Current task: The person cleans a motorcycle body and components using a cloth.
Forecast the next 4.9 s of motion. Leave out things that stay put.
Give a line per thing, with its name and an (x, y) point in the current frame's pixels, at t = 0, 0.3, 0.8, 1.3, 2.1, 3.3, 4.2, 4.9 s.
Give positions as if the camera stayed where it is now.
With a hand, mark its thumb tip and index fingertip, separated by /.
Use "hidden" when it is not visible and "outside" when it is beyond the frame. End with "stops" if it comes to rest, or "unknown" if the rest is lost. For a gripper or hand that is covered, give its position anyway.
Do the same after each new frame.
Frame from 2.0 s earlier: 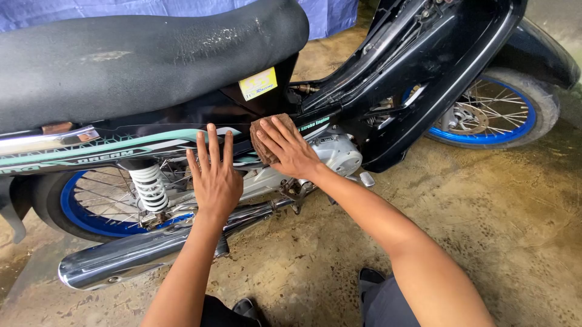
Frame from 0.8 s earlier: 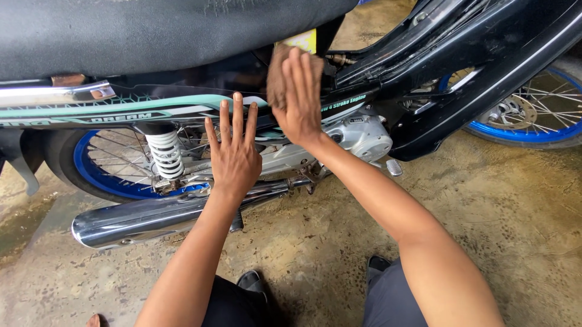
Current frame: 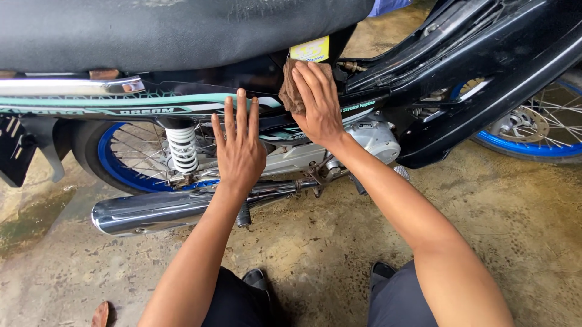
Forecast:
brown cleaning cloth: (300, 85) (280, 77) (298, 89) (328, 84) (330, 81) (345, 65) (315, 110) (338, 73)
right hand: (292, 103)/(295, 69) (273, 97)/(278, 53) (283, 108)/(293, 77) (318, 100)/(337, 67) (315, 95)/(339, 68) (338, 68)/(349, 53) (313, 132)/(316, 98) (336, 83)/(347, 62)

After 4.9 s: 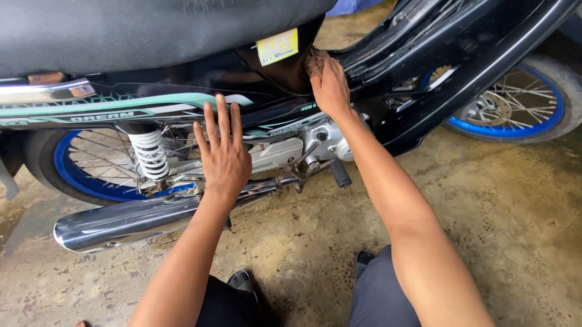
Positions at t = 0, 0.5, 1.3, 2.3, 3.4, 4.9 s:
brown cleaning cloth: (318, 65) (314, 84) (323, 33) (290, 99) (266, 91) (234, 120)
left hand: (237, 147)/(231, 103) (238, 150)/(231, 104) (240, 151)/(236, 105) (240, 148)/(238, 103) (250, 150)/(233, 104) (207, 144)/(193, 104)
right hand: (317, 76)/(326, 54) (307, 105)/(317, 76) (312, 36)/(339, 15) (288, 119)/(288, 87) (261, 111)/(254, 87) (235, 147)/(214, 128)

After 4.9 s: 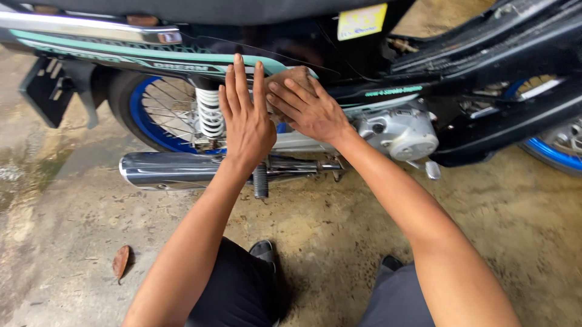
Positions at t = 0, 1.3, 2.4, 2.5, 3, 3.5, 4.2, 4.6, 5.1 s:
brown cleaning cloth: (289, 90) (331, 92) (299, 99) (310, 96) (368, 84) (369, 87) (327, 97) (363, 90) (417, 86)
left hand: (259, 109)/(255, 64) (302, 139)/(323, 96) (279, 123)/(280, 73) (277, 126)/(291, 78) (292, 142)/(312, 104) (292, 144)/(311, 106) (288, 140)/(302, 108) (288, 144)/(313, 109) (291, 143)/(305, 101)
right hand: (284, 118)/(269, 94) (332, 113)/(328, 95) (290, 126)/(275, 106) (300, 126)/(285, 105) (353, 102)/(361, 75) (347, 106)/(366, 77) (317, 123)/(309, 100) (349, 113)/(353, 84) (397, 98)/(419, 66)

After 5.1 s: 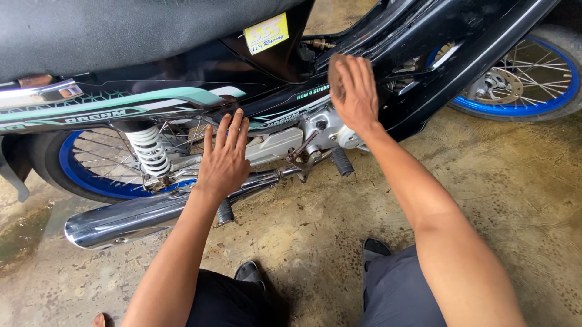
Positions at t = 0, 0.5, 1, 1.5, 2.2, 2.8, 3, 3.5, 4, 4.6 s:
brown cleaning cloth: (344, 79) (272, 113) (303, 93) (360, 69) (318, 88) (279, 109) (285, 108) (314, 93) (346, 75) (277, 109)
left hand: (242, 162)/(243, 119) (251, 158)/(249, 115) (250, 157)/(252, 114) (252, 154)/(256, 113) (252, 157)/(253, 115) (256, 157)/(257, 111) (257, 156)/(257, 113) (254, 156)/(256, 113) (255, 154)/(256, 113) (250, 153)/(255, 112)
right hand: (331, 94)/(339, 61) (266, 140)/(258, 108) (295, 118)/(294, 90) (348, 81)/(366, 54) (302, 102)/(315, 72) (278, 126)/(261, 108) (289, 122)/(271, 107) (308, 108)/(301, 85) (336, 86)/(349, 60) (277, 136)/(264, 107)

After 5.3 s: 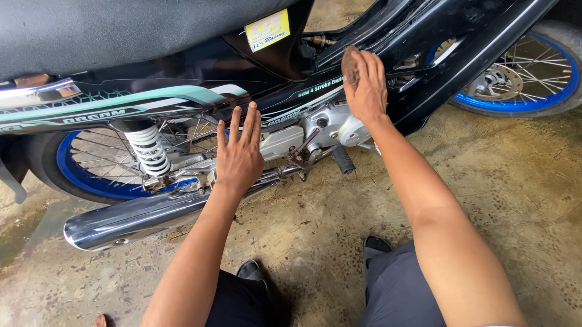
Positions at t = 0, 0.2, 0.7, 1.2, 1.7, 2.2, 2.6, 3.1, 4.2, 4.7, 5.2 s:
brown cleaning cloth: (355, 68) (344, 74) (277, 111) (318, 87) (355, 70) (297, 101) (280, 107) (326, 81) (273, 110) (245, 116) (249, 113)
left hand: (253, 152)/(256, 111) (252, 153)/(256, 112) (253, 156)/(255, 114) (252, 156)/(256, 112) (252, 155)/(255, 112) (254, 159)/(254, 112) (253, 157)/(255, 113) (250, 156)/(254, 112) (247, 154)/(249, 113) (217, 158)/(209, 124) (216, 156)/(201, 125)
right hand: (342, 82)/(353, 55) (334, 85)/(343, 59) (269, 133)/(260, 109) (311, 107)/(311, 76) (346, 83)/(356, 53) (288, 120)/(288, 89) (279, 131)/(264, 108) (320, 101)/(320, 67) (280, 120)/(254, 108) (246, 127)/(222, 118) (255, 122)/(229, 120)

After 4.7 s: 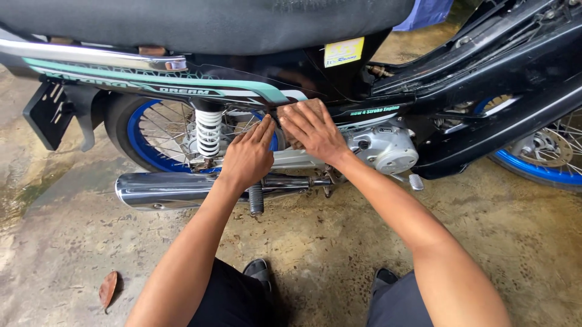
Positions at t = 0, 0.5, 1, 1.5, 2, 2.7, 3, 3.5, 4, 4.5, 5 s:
brown cleaning cloth: (301, 122) (305, 120) (339, 113) (297, 121) (310, 118) (328, 116) (290, 120) (278, 126) (339, 115) (320, 119) (281, 124)
left hand: (268, 152)/(270, 120) (267, 150)/(262, 120) (249, 113)/(261, 121) (234, 116)/(267, 124) (238, 119)/(264, 125) (231, 118)/(259, 117) (229, 119)/(256, 120) (241, 118)/(259, 122) (242, 117)/(259, 121) (238, 114)/(262, 121) (230, 118)/(257, 123)
right hand: (297, 132)/(282, 119) (307, 130)/(287, 122) (338, 129)/(323, 106) (287, 144)/(276, 119) (305, 144)/(291, 121) (324, 131)/(311, 109) (283, 137)/(272, 115) (281, 149)/(261, 130) (332, 130)/(322, 112) (306, 140)/(305, 113) (287, 153)/(261, 131)

